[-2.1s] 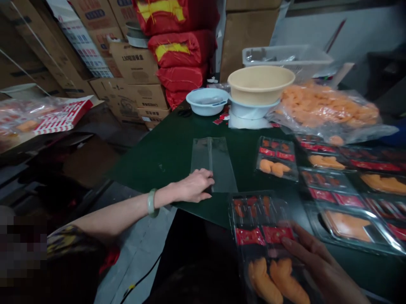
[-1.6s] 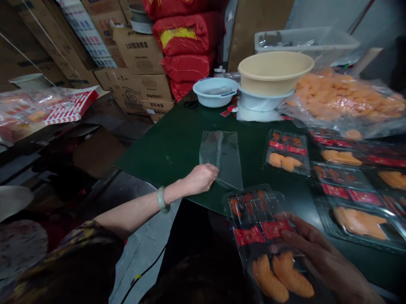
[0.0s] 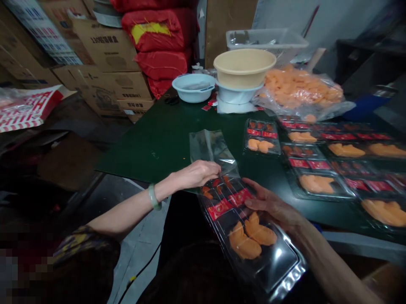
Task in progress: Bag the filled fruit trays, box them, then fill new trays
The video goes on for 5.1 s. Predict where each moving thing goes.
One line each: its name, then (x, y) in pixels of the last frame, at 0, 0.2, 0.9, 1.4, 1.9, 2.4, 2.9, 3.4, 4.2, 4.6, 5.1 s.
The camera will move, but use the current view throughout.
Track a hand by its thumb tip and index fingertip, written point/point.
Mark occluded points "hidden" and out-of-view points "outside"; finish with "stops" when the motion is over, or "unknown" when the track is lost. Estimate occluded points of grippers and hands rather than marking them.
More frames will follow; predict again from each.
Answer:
black tray of orange fruit and red packets: (241, 224) (241, 223) (234, 212) (232, 216) (232, 213) (233, 215) (234, 213) (232, 216) (216, 184) (215, 154) (213, 150)
clear plastic bag: (213, 154) (217, 155) (228, 153) (227, 154) (227, 154) (230, 156) (232, 155) (230, 156) (215, 175) (214, 151) (212, 149)
left hand: (220, 177)/(220, 182) (222, 181)/(224, 187) (210, 174)/(203, 168) (216, 172)/(214, 177) (213, 174)/(205, 163) (212, 160)/(208, 164) (211, 161)/(212, 167) (204, 174)/(209, 169) (190, 206)/(194, 207) (191, 182)/(196, 181) (195, 176)/(191, 167)
right hand: (243, 201)/(241, 180) (242, 201)/(239, 176) (241, 192)/(243, 178) (239, 189)/(244, 184) (241, 189)/(244, 187) (241, 189)/(244, 186) (243, 189)/(246, 183) (246, 192)/(249, 187) (240, 225)/(246, 196) (215, 178)/(218, 182) (205, 170)/(211, 175)

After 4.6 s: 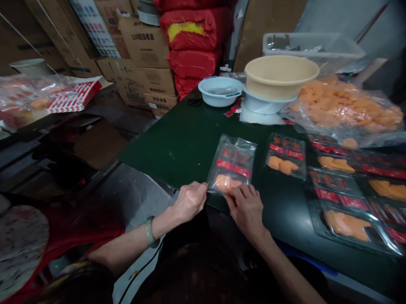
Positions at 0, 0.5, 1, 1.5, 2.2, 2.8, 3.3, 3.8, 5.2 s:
black tray of orange fruit and red packets: (232, 167) (231, 162) (225, 164) (199, 138) (188, 133) stops
clear plastic bag: (232, 165) (231, 161) (225, 166) (198, 138) (188, 134) stops
black tray of orange fruit and red packets: (285, 156) (285, 156) (285, 156) (285, 156) (285, 156) (285, 156) (285, 156) (288, 208) (293, 174)
stack of clear plastic bags: (261, 118) (261, 118) (261, 118) (261, 118) (261, 118) (252, 125) (244, 133) (237, 137) (223, 183)
left hand: (203, 191)/(208, 190) (208, 185)/(205, 176) (196, 185)/(201, 181) (198, 158)/(201, 155) (249, 112)/(242, 116) unknown
right hand: (228, 192)/(230, 196) (219, 182)/(224, 188) (240, 192)/(233, 187) (206, 157)/(201, 156) (278, 97)/(270, 104) (286, 88)/(278, 98) (265, 104)/(267, 105) (252, 205)/(242, 187) (227, 179)/(229, 177)

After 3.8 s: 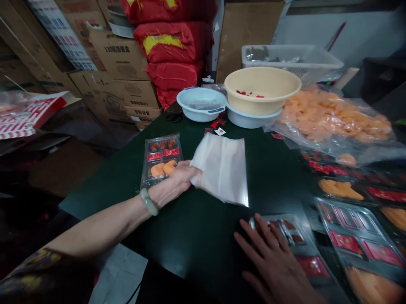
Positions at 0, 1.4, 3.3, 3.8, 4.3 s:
black tray of orange fruit and red packets: (297, 262) (297, 214) stops
stack of clear plastic bags: (222, 167) (204, 244) (221, 197) (247, 148) (246, 154)
left hand: (202, 173)/(202, 167) (184, 272)/(184, 261) (215, 253)/(224, 211) (240, 165)/(233, 163) (255, 152)/(254, 144)
right hand: (249, 266)/(234, 238) (212, 231)/(214, 227) unknown

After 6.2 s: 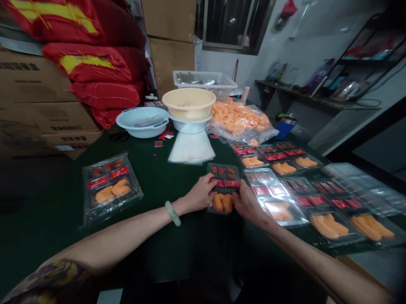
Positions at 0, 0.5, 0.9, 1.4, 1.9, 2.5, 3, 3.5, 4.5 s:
black tray of orange fruit and red packets: (223, 189) (215, 204) (218, 207) (217, 207) (228, 231) outside (236, 298) outside outside
clear plastic bag: hidden hidden (194, 149) (190, 150) (193, 168) (204, 189) (203, 196) (216, 192) (213, 268)
left hand: (215, 192)/(220, 184) (196, 171)/(197, 169) (192, 156)/(191, 159) (187, 140)/(189, 146) (204, 181)/(193, 179) (212, 230)/(206, 237) (217, 231)/(223, 235) (192, 227)/(188, 239) outside
right hand: (235, 192)/(232, 184) (224, 192)/(227, 194) (224, 190)/(226, 196) (225, 189)/(227, 196) (232, 205)/(229, 207) (244, 286)/(230, 269) (242, 266)/(243, 221) (243, 278)/(233, 241) outside/(258, 301)

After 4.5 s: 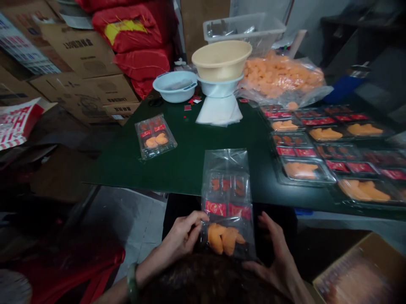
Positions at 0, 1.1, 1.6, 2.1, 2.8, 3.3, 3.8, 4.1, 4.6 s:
black tray of orange fruit and red packets: (227, 218) (211, 157) (197, 151) (176, 143) (153, 135) stops
clear plastic bag: (227, 199) (212, 162) (197, 155) (176, 146) (153, 137) stops
black tray of orange fruit and red packets: (298, 158) (298, 158) (298, 158) (298, 158) (256, 172) (255, 172) (255, 174) (239, 173) (246, 210)
clear plastic bag: hidden hidden hidden hidden hidden hidden (220, 110) (229, 120) (232, 147)
left hand: (200, 227)/(208, 223) (201, 194)/(203, 187) (192, 159)/(189, 157) unknown
right hand: (243, 258)/(259, 218) (218, 171)/(224, 177) (216, 173)/(216, 181) (288, 147)/(285, 143) (267, 156)/(266, 156) (262, 150)/(266, 155) (260, 149)/(262, 154) (247, 146)/(244, 146) (253, 183)/(253, 166)

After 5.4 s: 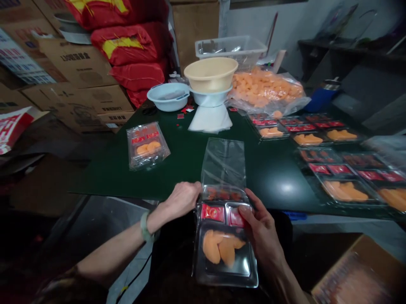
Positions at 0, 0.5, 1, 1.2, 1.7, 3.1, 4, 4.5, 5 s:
black tray of orange fruit and red packets: (225, 230) (224, 213) (219, 181) (220, 179) (217, 167) (198, 158) (136, 124) (136, 141) (136, 142)
clear plastic bag: (224, 169) (216, 162) (209, 149) (212, 150) (211, 156) (199, 160) (141, 132) (141, 146) (142, 146)
left hand: (195, 193)/(195, 199) (204, 184)/(202, 194) (197, 171)/(198, 177) (197, 172)/(199, 177) (200, 180)/(202, 188) (173, 181)/(172, 183) (128, 130)/(123, 134) (129, 162)/(124, 149) (131, 166)/(132, 155)
right hand: (241, 206)/(246, 191) (238, 190)/(247, 180) (229, 165)/(234, 158) (231, 198)/(235, 165) (222, 191)/(224, 175) (202, 174)/(204, 179) (166, 140)/(157, 133) (165, 152)/(155, 144) unknown

